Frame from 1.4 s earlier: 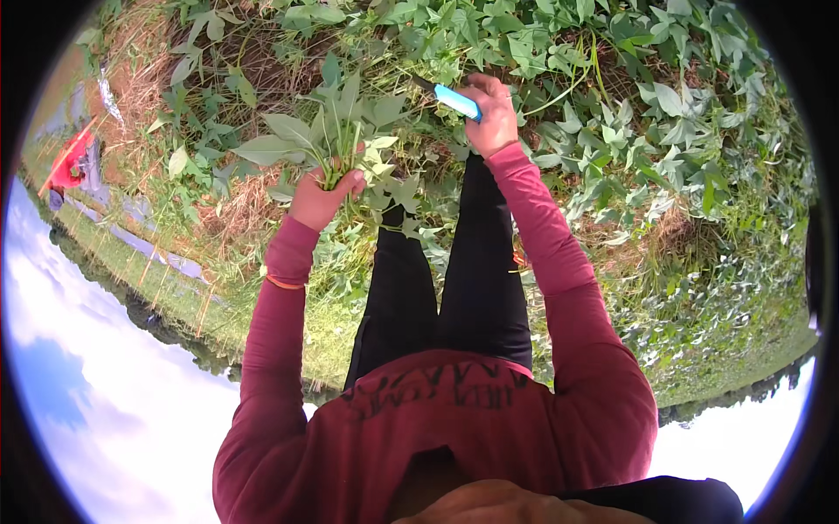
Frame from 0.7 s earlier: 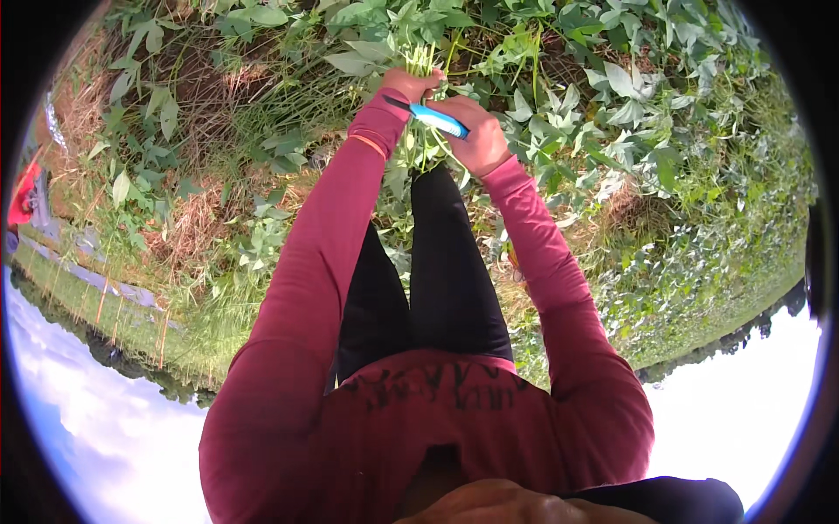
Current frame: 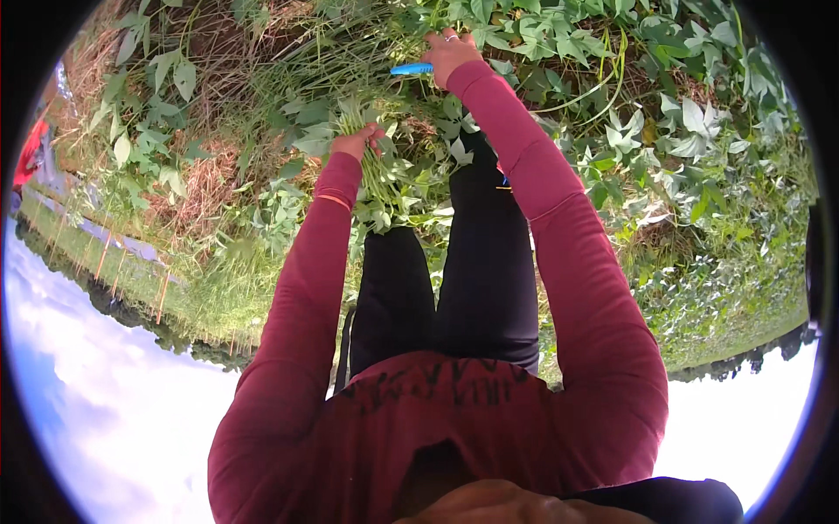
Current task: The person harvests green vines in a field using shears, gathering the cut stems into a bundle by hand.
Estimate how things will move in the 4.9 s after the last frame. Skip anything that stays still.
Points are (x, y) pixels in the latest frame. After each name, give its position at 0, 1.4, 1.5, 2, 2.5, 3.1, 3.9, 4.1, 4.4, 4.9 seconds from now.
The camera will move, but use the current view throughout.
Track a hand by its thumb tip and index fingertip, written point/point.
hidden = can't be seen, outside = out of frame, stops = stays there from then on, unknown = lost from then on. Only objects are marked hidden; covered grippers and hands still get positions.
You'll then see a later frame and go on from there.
blue utility knife: (412, 68) (445, 59) (470, 73) (508, 91) outside (557, 37) (484, 148) (373, 180) (311, 137) (499, 0)
bundle of leafy green stems: (359, 141) (366, 117) (370, 108) (447, 34) (450, 31) (447, 34) (403, 107) (334, 142) (214, 179) (304, 227)
left hand: (374, 124)/(380, 127) (380, 94)/(384, 96) (387, 84)/(389, 86) (494, 60)/(470, 47) (480, 60)/(460, 49) (472, 55)/(455, 44) (426, 90)/(440, 70) (354, 144)/(365, 106) (240, 189)/(238, 162) (317, 234)/(327, 221)
right hand: (444, 71)/(429, 60) (469, 74)/(455, 60) (489, 88)/(477, 68) (523, 96)/(530, 79) (573, 7)/(592, 15) (608, 21)/(613, 26) (472, 168)/(467, 159) (375, 199)/(371, 191) (309, 166)/(297, 150) (511, 23)/(516, 15)

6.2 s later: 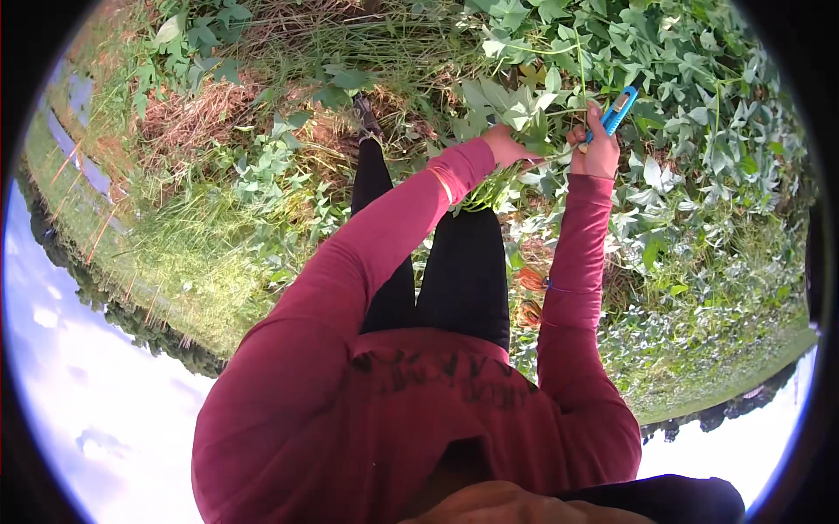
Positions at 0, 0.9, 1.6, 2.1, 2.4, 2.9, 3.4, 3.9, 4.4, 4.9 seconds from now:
blue utility knife: (613, 113) (309, 159) (82, 169) hidden (149, 32) (127, 90) (136, 114) (153, 152) (210, 61) (204, 35)
bundle of leafy green stems: (511, 138) (246, 147) (226, 201) (251, 192) (251, 171) (216, 183) (182, 182) (174, 147) (219, 141) (193, 149)
left hand: (542, 157)/(531, 146) (252, 139)/(258, 121) (235, 212)/(243, 205) (261, 203)/(269, 191) (260, 171)/(265, 165) (219, 165)/(226, 158) (179, 172)/(185, 165) (165, 137)/(185, 134) (212, 119)/(237, 134) (188, 124)/(203, 130)
right hand: (596, 113)/(590, 107) (331, 156)/(308, 145) unknown

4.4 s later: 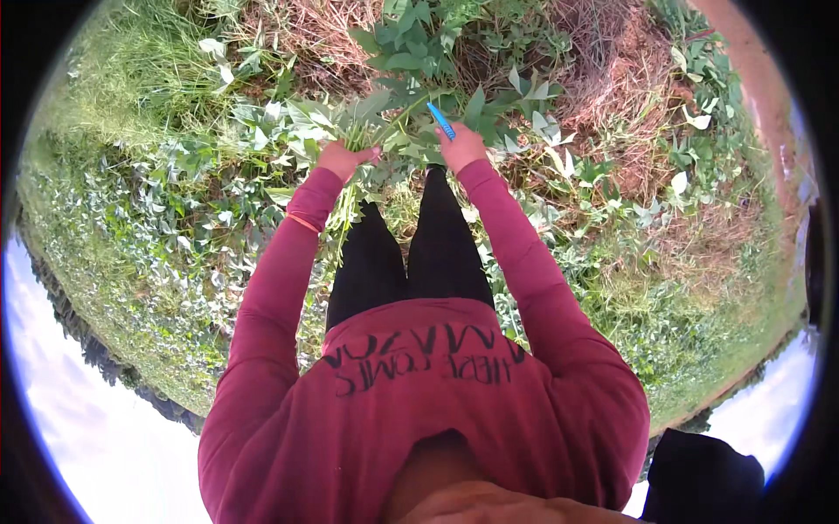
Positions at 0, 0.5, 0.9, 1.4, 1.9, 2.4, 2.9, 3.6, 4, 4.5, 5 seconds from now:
blue utility knife: (440, 119) (476, 129) (479, 74) outside outside (380, 90) (254, 16) (315, 69) (316, 85) (352, 134) outside
bundle of leafy green stems: (351, 144) (348, 138) (383, 102) (286, 122) (256, 164) (259, 202) (266, 219) (194, 235) (292, 139) (298, 167) (292, 223)
left hand: (384, 151)/(359, 153) (390, 153)/(371, 145) (404, 106)/(407, 94) (295, 148)/(289, 143) (266, 196)/(261, 189) (277, 220)/(271, 222) (280, 224)/(283, 227) (201, 229)/(200, 223) (321, 151)/(302, 140) (299, 170)/(297, 167) (301, 228)/(306, 222)
right hand: (448, 134)/(458, 140) (454, 143)/(453, 145) (465, 91)/(466, 84) outside (369, 16)/(378, 16) (400, 92)/(400, 86) (257, 19)/(252, 13) (313, 89)/(313, 86) (321, 114)/(321, 108) (346, 151)/(362, 150) (309, 23)/(305, 12)

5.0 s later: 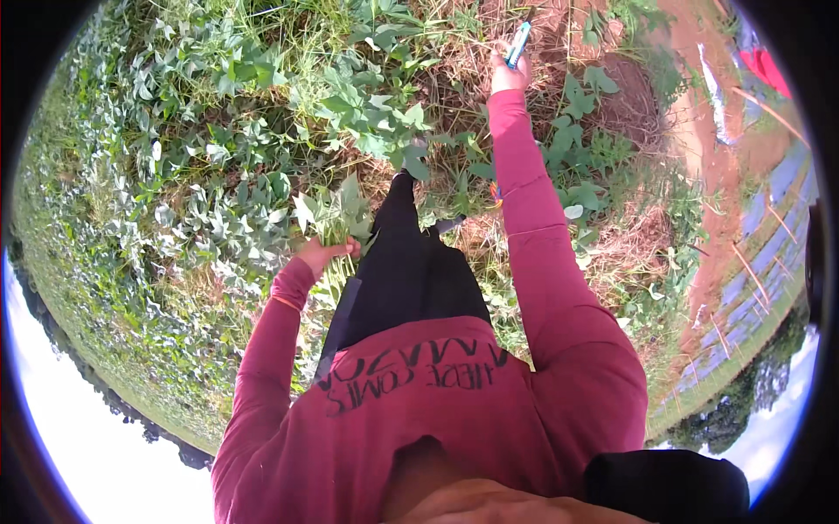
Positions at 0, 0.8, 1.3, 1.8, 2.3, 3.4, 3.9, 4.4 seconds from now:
blue utility knife: (518, 43) (401, 83) (342, 320) (407, 228) (437, 198) outside outside outside
bundle of leafy green stems: (334, 233) (321, 243) (316, 289) (321, 292) (373, 255) (345, 109) (339, 134) (334, 134)
left hand: (347, 246)/(349, 238) (331, 238)/(337, 235) (315, 270)/(325, 262) (337, 296)/(340, 291) (394, 290)/(376, 274) (359, 131)/(365, 127) (336, 172)/(323, 149) (339, 169)/(345, 154)
right hand: (490, 54)/(498, 42) (415, 102)/(412, 92) (357, 320)/(348, 311) (406, 226)/(412, 217) (408, 217)/(403, 203) outside outside outside

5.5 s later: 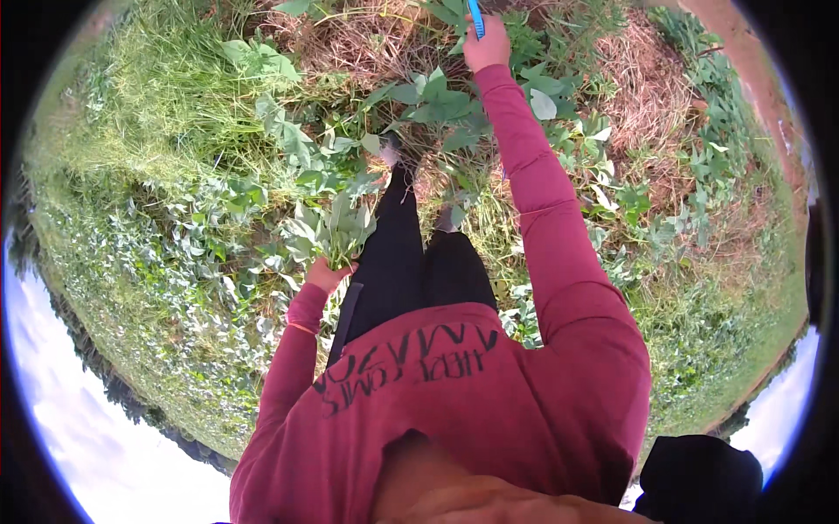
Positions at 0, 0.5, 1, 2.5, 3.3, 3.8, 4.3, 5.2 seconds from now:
blue utility knife: (476, 17) (408, 32) (334, 166) (689, 419) (587, 384) (584, 389) (586, 385) hidden
bundle of leafy green stems: (336, 244) (304, 225) (328, 191) (557, 286) (570, 356) (575, 348) (564, 353) (416, 161)
left hand: (355, 267)/(350, 260) (323, 239)/(317, 232) (326, 168)/(324, 168) (589, 302)/(603, 260) (580, 370)/(595, 357) (589, 359)/(598, 348) (569, 369)/(587, 347) (421, 182)/(431, 172)
right hand: (468, 30)/(471, 21) (416, 43)/(417, 33) (335, 198)/(337, 186) (677, 413)/(680, 411) (558, 382)/(569, 375) stops

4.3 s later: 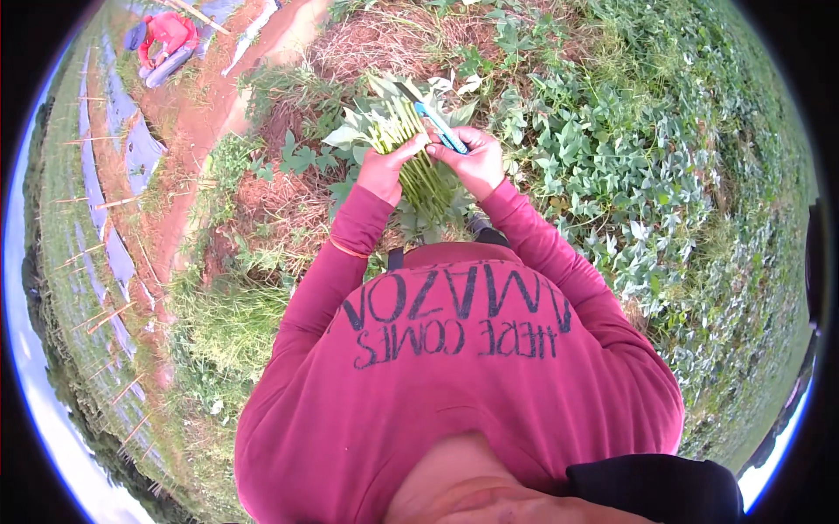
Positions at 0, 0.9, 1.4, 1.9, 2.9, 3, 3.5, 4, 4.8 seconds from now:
blue utility knife: (438, 126) hidden hidden hidden (543, 174) (525, 156) (588, 193) (569, 173) (522, 184)
bundle of leafy green stems: (406, 144) (359, 216) (410, 208) (501, 119) (506, 151) (506, 156) (517, 169) (522, 130) (508, 131)
left hand: (418, 140)/(417, 126) (373, 218)/(374, 211) (409, 227)/(413, 222) (513, 129)/(512, 122) (515, 156)/(512, 154) (517, 164)/(513, 163) (526, 173)/(523, 173) (532, 134)/(528, 133) (515, 133)/(510, 133)

